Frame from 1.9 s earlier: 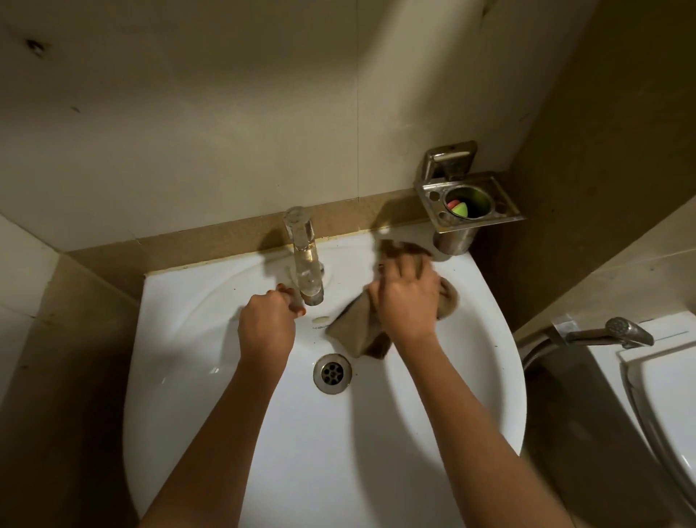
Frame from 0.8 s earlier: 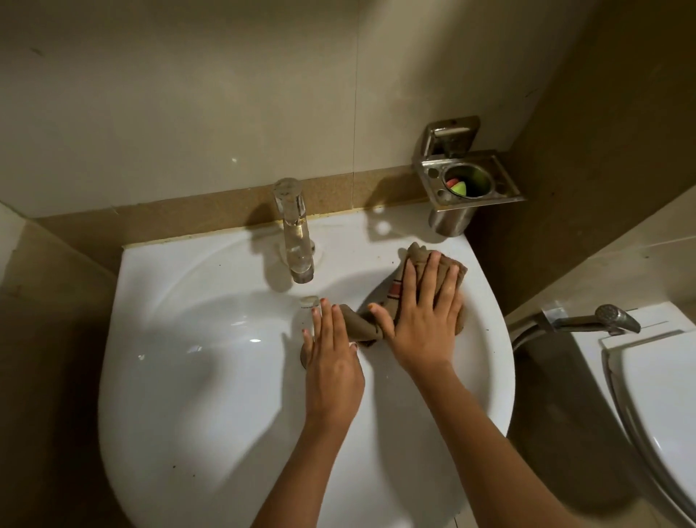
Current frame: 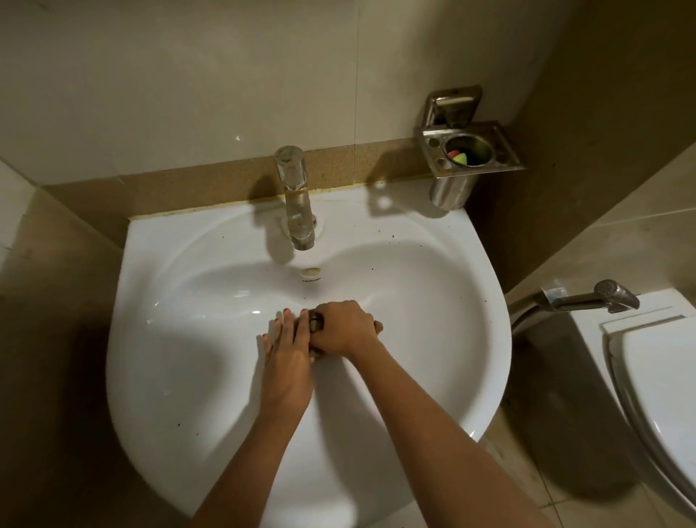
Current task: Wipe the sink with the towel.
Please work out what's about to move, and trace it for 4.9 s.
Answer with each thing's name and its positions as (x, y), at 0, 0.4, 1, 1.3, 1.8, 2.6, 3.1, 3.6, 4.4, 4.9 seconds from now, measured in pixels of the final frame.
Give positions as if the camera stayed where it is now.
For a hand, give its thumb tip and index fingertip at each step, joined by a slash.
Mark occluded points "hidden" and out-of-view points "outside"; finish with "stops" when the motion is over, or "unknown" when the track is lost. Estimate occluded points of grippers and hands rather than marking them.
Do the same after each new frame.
brown towel with red stripe: (332, 327) (375, 319) (356, 313) (361, 289) (371, 286) (357, 311) (411, 292) (387, 243) (414, 260) (377, 273)
left hand: (300, 347)/(299, 308) (333, 292)/(348, 298) (322, 276)/(346, 275) (342, 275)/(349, 265) (325, 268)/(330, 273) (336, 273)/(358, 271) (385, 250)/(392, 248) (364, 248)/(352, 213) (321, 279)/(301, 247) (324, 320)/(338, 287)
right hand: (312, 325)/(320, 328) (372, 257)/(374, 297) (363, 364)/(369, 313) (358, 298)/(362, 296) (400, 219)/(397, 209) (382, 269)/(354, 291) (411, 260)/(404, 257) (364, 250)/(375, 213) (383, 263)/(409, 219) (345, 273)/(360, 228)

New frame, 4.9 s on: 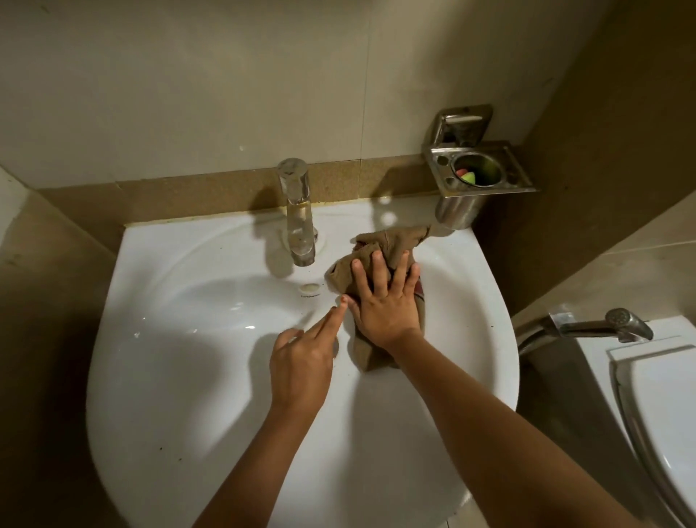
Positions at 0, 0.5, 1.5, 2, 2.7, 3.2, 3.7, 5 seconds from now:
brown towel with red stripe: (378, 292) (344, 334) (484, 358) (484, 322) (357, 315) (268, 356) (153, 413) (176, 465)
left hand: (321, 338)/(337, 305) (309, 350)/(286, 312) (416, 366)/(392, 324) (361, 375)/(343, 351) (290, 352)/(260, 315) (206, 330)/(187, 283) (90, 389)/(56, 362) (31, 527)/outside
right hand: (345, 290)/(362, 244) (312, 341)/(325, 301) (468, 340)/(513, 299) (442, 331)/(436, 278) (310, 329)/(339, 301) (226, 343)/(267, 308) (97, 440)/(103, 380) (121, 477)/(122, 427)

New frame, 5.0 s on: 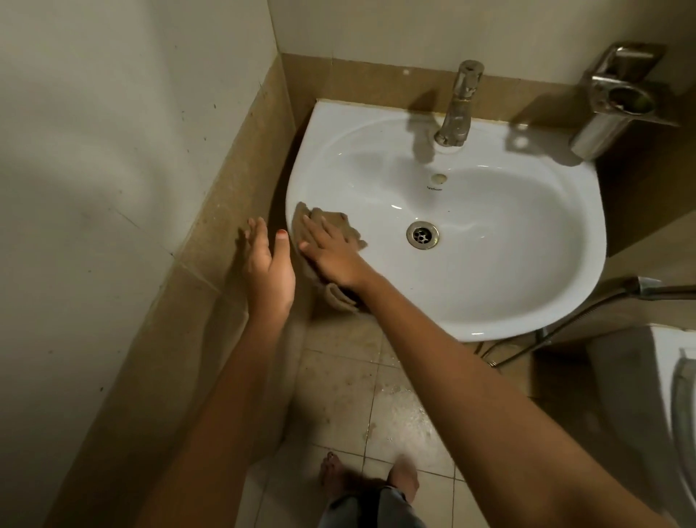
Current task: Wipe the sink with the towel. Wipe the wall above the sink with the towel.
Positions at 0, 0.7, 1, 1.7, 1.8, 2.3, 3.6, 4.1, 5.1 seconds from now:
brown towel with red stripe: (331, 255) (488, 306) (529, 303) (348, 265) (348, 258) (408, 244) (388, 172) (329, 92) (362, 69)
left hand: (278, 232)/(256, 216) (451, 275)/(426, 249) (457, 297)/(438, 275) (309, 208)/(284, 181) (308, 207)/(285, 178) (351, 206)/(333, 173) (328, 149)/(308, 113) (295, 44)/(267, 8) outside
right hand: (305, 243)/(304, 221) (466, 295)/(475, 298) (495, 291)/(504, 295) (327, 249)/(325, 229) (325, 245)/(324, 226) (384, 235)/(406, 212) (368, 148)/(387, 131) (296, 54)/(291, 20) (333, 88)/(317, 66)

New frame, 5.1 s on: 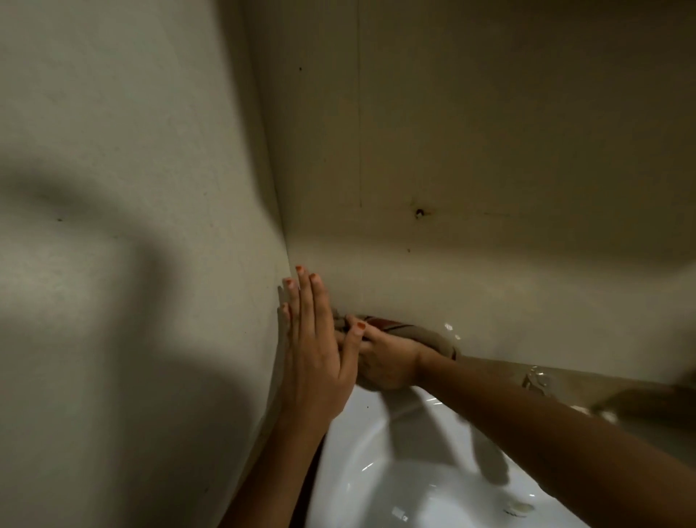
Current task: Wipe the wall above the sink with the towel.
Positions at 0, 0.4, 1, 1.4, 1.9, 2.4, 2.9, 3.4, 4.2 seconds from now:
brown towel with red stripe: (394, 343) (405, 240) (428, 265) (453, 346) (513, 126) outside (561, 307) (591, 297) outside
left hand: (356, 318)/(309, 272) (390, 221)/(322, 169) (408, 267)/(368, 233) (400, 280)/(371, 243) (548, 159)/(456, 93) (645, 171)/(583, 87) (606, 202)/(546, 126) (659, 223)/(607, 132) outside
right hand: (361, 363)/(343, 339) (357, 253)/(337, 233) (419, 295)/(387, 268) (440, 354)/(410, 345) (466, 106)/(443, 67) outside (550, 335)/(528, 311) (582, 315)/(552, 288) outside

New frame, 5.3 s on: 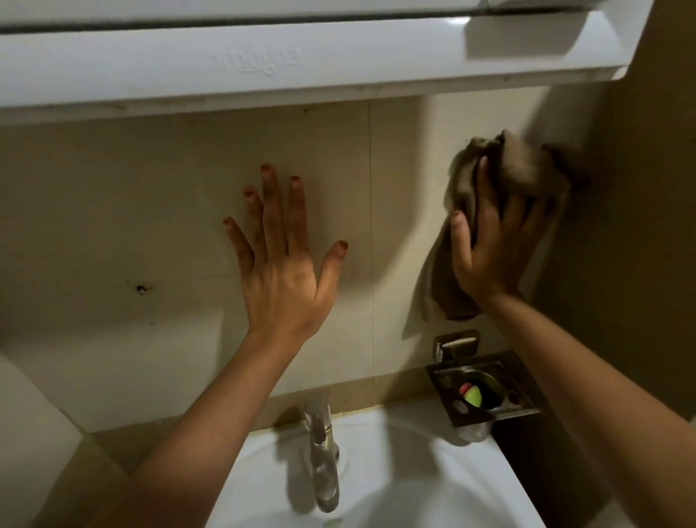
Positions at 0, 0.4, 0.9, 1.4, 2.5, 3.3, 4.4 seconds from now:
brown towel with red stripe: (498, 212) (425, 176) (153, 210) (49, 277) (218, 249) (366, 363) (416, 283)
left hand: (336, 236)/(283, 178) (258, 227)/(168, 175) (0, 268)/outside outside (183, 284)/(97, 222) (266, 291)/(213, 230) (351, 304)/(327, 247)
right hand: (457, 203)/(486, 161) (378, 157)/(398, 108) (80, 176)/(59, 117) (13, 316)/outside (172, 277)/(140, 241) (323, 379)/(328, 342) (428, 255)/(458, 272)

